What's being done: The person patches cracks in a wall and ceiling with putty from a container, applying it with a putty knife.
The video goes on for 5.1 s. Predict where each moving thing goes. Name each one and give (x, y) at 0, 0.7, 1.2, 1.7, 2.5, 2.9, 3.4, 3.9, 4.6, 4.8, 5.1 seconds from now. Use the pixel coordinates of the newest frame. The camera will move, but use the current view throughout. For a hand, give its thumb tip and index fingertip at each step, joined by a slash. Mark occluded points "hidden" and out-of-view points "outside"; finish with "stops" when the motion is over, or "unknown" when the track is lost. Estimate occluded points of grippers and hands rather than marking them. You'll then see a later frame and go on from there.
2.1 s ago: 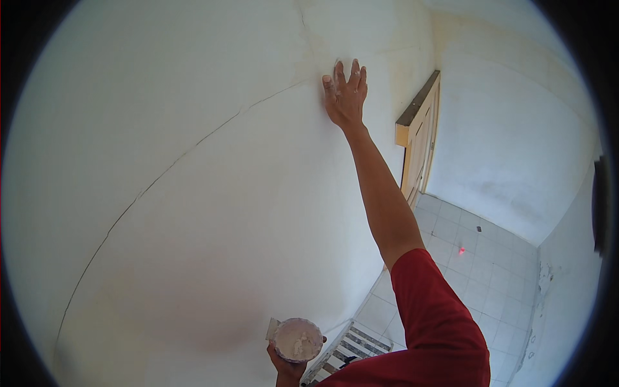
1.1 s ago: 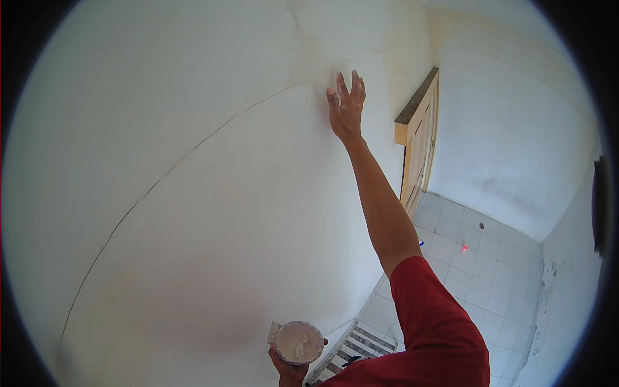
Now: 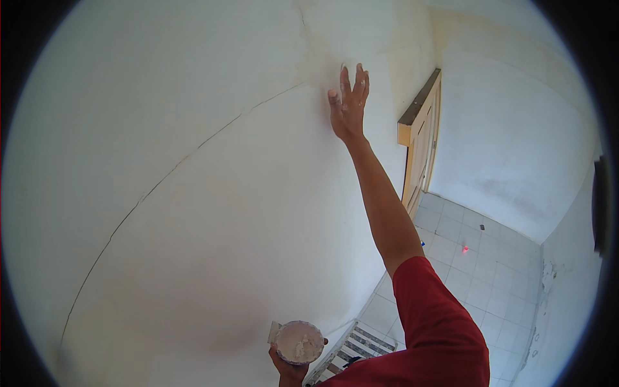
round putty container: (299, 342) (299, 343) (299, 343) (299, 343) (300, 343) (300, 343) (298, 344) (293, 352) (287, 363) (285, 366) (264, 385)
metal putty knife: (274, 331) (274, 331) (274, 331) (274, 331) (274, 332) (274, 331) (273, 334) (267, 344) (259, 358) (257, 361) (235, 382)
right hand: (320, 95)/(334, 72) (316, 84)/(334, 64) (286, 121)/(291, 89) (302, 108)/(315, 80) (300, 103)/(316, 80) (289, 106)/(299, 79) (272, 122)/(272, 86) (282, 72)/(290, 42) (339, 44)/(358, 37) (354, 157)/(339, 112) (251, 331)/(226, 314)

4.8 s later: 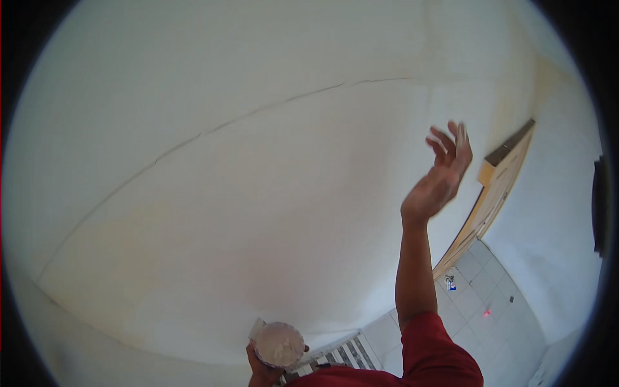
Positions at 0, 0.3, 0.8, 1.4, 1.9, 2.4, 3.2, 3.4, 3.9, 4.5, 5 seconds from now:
round putty container: (280, 345) (250, 354) (232, 380) (233, 382) (234, 382) (239, 354) (246, 347) (244, 346) (246, 347) stops
metal putty knife: (256, 329) (225, 338) (204, 370) (205, 371) (205, 372) (211, 348) (219, 345) (218, 344) (218, 343) (219, 342) (220, 348)
left hand: (248, 338)/(282, 328) (218, 355)/(251, 334) outside/(216, 372) outside/(216, 375) outside/(217, 373) (212, 366)/(229, 343) (229, 360)/(240, 343) (225, 358)/(239, 341) (225, 359)/(242, 341) (231, 358)/(238, 340) (227, 358)/(242, 343)
right hand: (458, 178)/(455, 126) (274, 303)/(258, 276) (244, 310)/(230, 304) (229, 302)/(225, 314) (253, 325)/(234, 315) (251, 319)/(236, 311) (254, 349)/(244, 342) (257, 354)/(247, 348) (265, 356)/(255, 353) (266, 351)/(262, 352) (266, 353)/(262, 358)

